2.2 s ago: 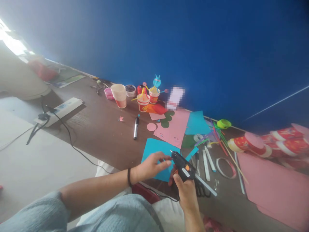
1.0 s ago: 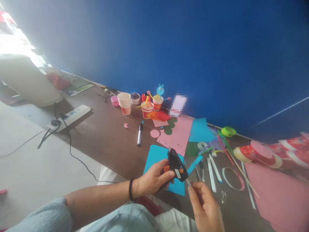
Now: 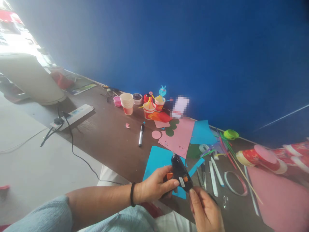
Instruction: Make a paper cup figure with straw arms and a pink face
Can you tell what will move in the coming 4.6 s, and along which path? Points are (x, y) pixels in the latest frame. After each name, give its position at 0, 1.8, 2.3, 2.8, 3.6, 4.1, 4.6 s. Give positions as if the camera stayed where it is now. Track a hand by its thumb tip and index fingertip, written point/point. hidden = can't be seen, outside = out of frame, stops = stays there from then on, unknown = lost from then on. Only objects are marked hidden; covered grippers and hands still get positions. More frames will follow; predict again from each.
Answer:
black hot glue gun: (180, 173) (183, 174) (183, 175) (189, 180) (198, 185) (187, 182) (188, 181)
translucent glue stick: (191, 191) hidden hidden hidden (204, 197) (203, 192) hidden
left hand: (181, 181)/(182, 179) (182, 182)/(185, 179) (183, 186)/(186, 179) (181, 184)/(192, 186) (171, 181)/(175, 173) (161, 161)/(163, 160) (164, 167)/(167, 163)

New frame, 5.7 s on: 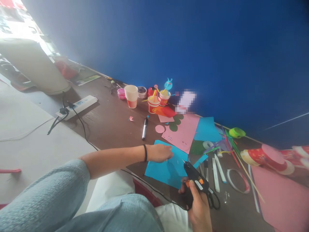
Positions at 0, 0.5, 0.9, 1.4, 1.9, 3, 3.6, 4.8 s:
black hot glue gun: (195, 177) (198, 178) (194, 176) (187, 171) (187, 171) (187, 171) (188, 171) (193, 170)
left hand: (166, 159)/(167, 160) (166, 159)/(166, 160) (169, 155)/(172, 155) (172, 156)/(173, 155) (173, 157)/(175, 156) (174, 157)/(175, 157) (174, 157)/(175, 157) (172, 155)/(173, 153)
right hand: (191, 180)/(184, 182) (193, 181)/(187, 182) (189, 181)/(184, 179) (181, 178)/(177, 181) (182, 178)/(177, 176) (181, 177)/(180, 183) (182, 177)/(181, 183) (184, 183)/(184, 175)

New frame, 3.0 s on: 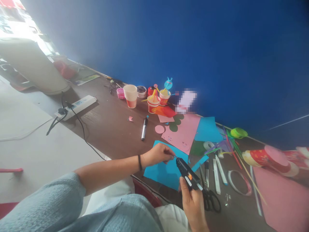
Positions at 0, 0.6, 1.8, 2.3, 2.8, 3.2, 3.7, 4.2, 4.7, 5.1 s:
black hot glue gun: (187, 173) (188, 174) (194, 172) (159, 157) (159, 155) stops
translucent glue stick: (200, 187) (201, 187) (199, 189) (150, 163) (151, 158) stops
tiny blue paper piece: (174, 157) (175, 157) (172, 155) (163, 131) (173, 130) (179, 133) (178, 135) (180, 136) stops
left hand: (174, 158)/(175, 158) (173, 159)/(175, 158) (172, 156)/(173, 154) (163, 131)/(164, 130) (173, 132)/(174, 129) (178, 136)/(180, 132) (177, 135)/(179, 131) (178, 137)/(183, 132) stops
right hand: (180, 179)/(179, 186) (182, 179)/(181, 185) (184, 185)/(184, 176) (162, 167)/(163, 159) (160, 165)/(162, 156) (188, 143)/(188, 138) (187, 143)/(187, 143) (183, 140)/(180, 141) stops

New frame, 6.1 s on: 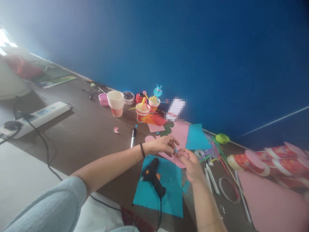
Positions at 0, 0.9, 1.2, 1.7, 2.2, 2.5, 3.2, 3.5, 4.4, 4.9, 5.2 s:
pink paper face circle: (181, 159) (178, 157) (178, 157) (177, 157) (177, 161) (176, 156) (169, 149) (167, 147) (163, 147) (160, 147) (160, 147)
tiny blue paper piece: (176, 151) (176, 149) (176, 148) (176, 147) (175, 152) (176, 147) (172, 144) (170, 145) hidden hidden hidden
tiny blue paper piece: hidden hidden hidden hidden hidden hidden (172, 175) (171, 174) (175, 158) (167, 142) (159, 145)
left hand: (174, 155)/(179, 146) (173, 154)/(177, 145) (173, 154)/(178, 144) (175, 153)/(177, 144) (172, 142)/(174, 133) (178, 153)/(176, 145) (170, 150)/(171, 143) (167, 148)/(170, 141) (170, 160)/(173, 161) (168, 143)/(166, 141) (162, 144)/(158, 143)
right hand: (176, 153)/(178, 155) (176, 152)/(177, 155) (177, 150)/(177, 153) (176, 152)/(176, 154) (177, 155)/(175, 156) (177, 152)/(175, 151) (175, 179)/(171, 175) (176, 177)/(172, 177) (178, 162)/(176, 163) (154, 186)/(158, 173) (157, 182)/(158, 176)

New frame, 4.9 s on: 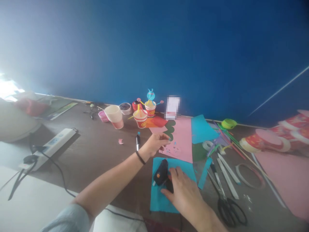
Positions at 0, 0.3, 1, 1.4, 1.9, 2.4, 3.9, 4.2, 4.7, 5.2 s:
black hot glue gun: (163, 175) (165, 175) (179, 165) stops
translucent glue stick: (154, 184) (158, 182) (191, 176) (189, 174) stops
tiny blue paper piece: (170, 142) (164, 146) (164, 148) (166, 150) stops
left hand: (171, 142)/(169, 140) (165, 144)/(162, 145) (165, 147)/(162, 145) (166, 148)/(164, 148) (167, 148)/(163, 148) stops
right hand: (168, 189)/(169, 174) (169, 184)/(170, 177) (175, 172)/(172, 183) (175, 171)/(174, 184) (175, 169)/(172, 175) (176, 171)/(178, 187) stops

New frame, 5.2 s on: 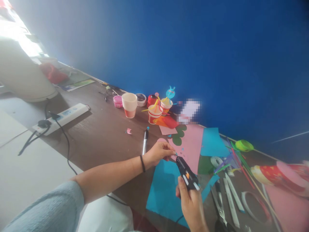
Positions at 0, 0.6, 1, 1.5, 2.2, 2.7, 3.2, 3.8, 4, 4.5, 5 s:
black hot glue gun: (186, 173) (187, 173) (187, 173) (188, 173) (189, 173) (188, 173) (190, 175) (192, 178) (191, 178) stops
translucent glue stick: (196, 186) (196, 186) (197, 185) (197, 185) (199, 186) (198, 185) (202, 187) (204, 194) (204, 193) stops
right hand: (180, 179)/(180, 192) (180, 179)/(179, 192) (180, 179)/(180, 192) (180, 179)/(180, 194) (181, 179)/(180, 194) (180, 179)/(180, 194) (187, 179)/(179, 181) (182, 185)/(178, 180) (181, 181)/(177, 182) (178, 176)/(181, 187) (177, 177)/(179, 187)

